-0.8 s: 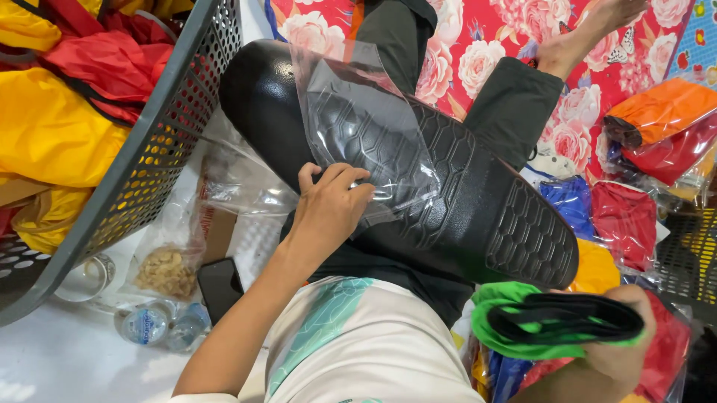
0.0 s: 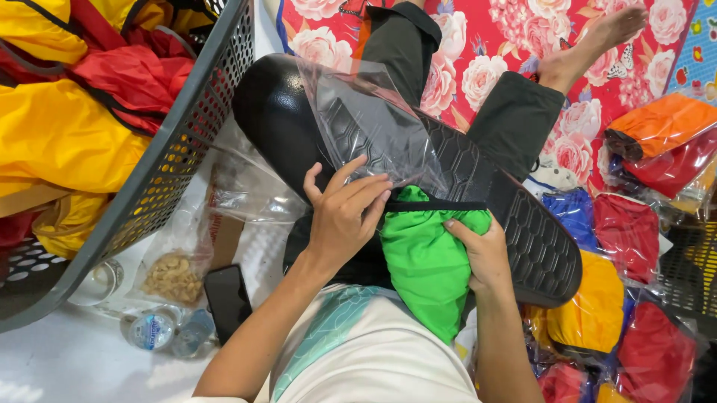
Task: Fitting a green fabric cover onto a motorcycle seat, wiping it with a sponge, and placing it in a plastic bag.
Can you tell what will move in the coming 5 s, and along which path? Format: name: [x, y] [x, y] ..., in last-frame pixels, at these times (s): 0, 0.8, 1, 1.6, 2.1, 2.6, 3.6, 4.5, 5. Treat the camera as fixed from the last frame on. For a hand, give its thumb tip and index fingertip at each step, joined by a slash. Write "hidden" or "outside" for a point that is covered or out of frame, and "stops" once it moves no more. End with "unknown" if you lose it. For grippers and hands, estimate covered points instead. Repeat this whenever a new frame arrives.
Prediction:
green fabric seat cover: [431, 255] [399, 256] [395, 257] [395, 247] [395, 247] [388, 245] [383, 246] [395, 238] [392, 236]
clear plastic bag: [367, 129] [371, 140] [371, 139] [364, 131] [346, 128] [348, 131] [349, 136] stops
left hand: [389, 191]/[392, 187] [360, 204]/[331, 180] [357, 205]/[329, 184] [372, 226]/[361, 181] [383, 224]/[360, 195] [378, 204]/[364, 179] [381, 236]/[373, 202] [387, 232]/[379, 209] [380, 230]/[379, 216]
right hand: [443, 226]/[456, 216] [402, 228]/[423, 217] [394, 228]/[414, 213] [414, 218]/[423, 210] [408, 215]/[422, 209] [405, 216]/[410, 211] [400, 221]/[408, 208] [409, 222]/[418, 197] [407, 258]/[419, 211]

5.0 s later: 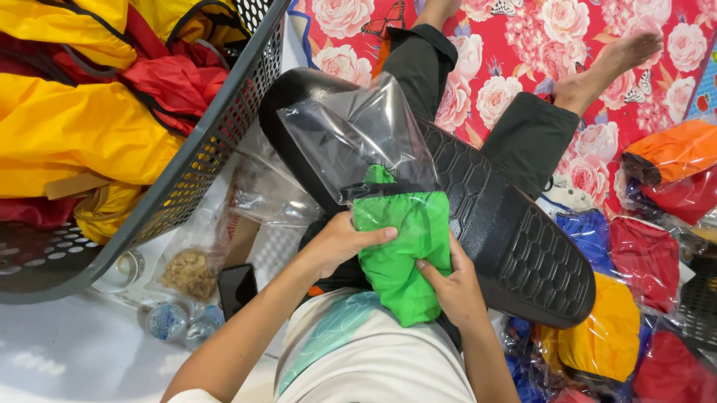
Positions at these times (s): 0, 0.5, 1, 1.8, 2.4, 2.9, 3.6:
green fabric seat cover: [404, 244] [405, 228] [414, 236] [416, 225] [413, 219] [404, 203] [399, 184]
clear plastic bag: [367, 151] [385, 150] [375, 155] [374, 156] [374, 154] [375, 154] [381, 163]
left hand: [393, 237]/[392, 224] [395, 229]/[389, 220] [392, 228]/[396, 225] [396, 229]/[399, 230] [402, 227]/[399, 221] [413, 238]/[404, 230] [399, 229]/[402, 228]
right hand: [418, 266]/[432, 222] [419, 253]/[440, 211] [452, 284]/[456, 226] [442, 259]/[444, 232] [442, 270]/[456, 225] [414, 262]/[412, 240] [426, 256]/[443, 219]

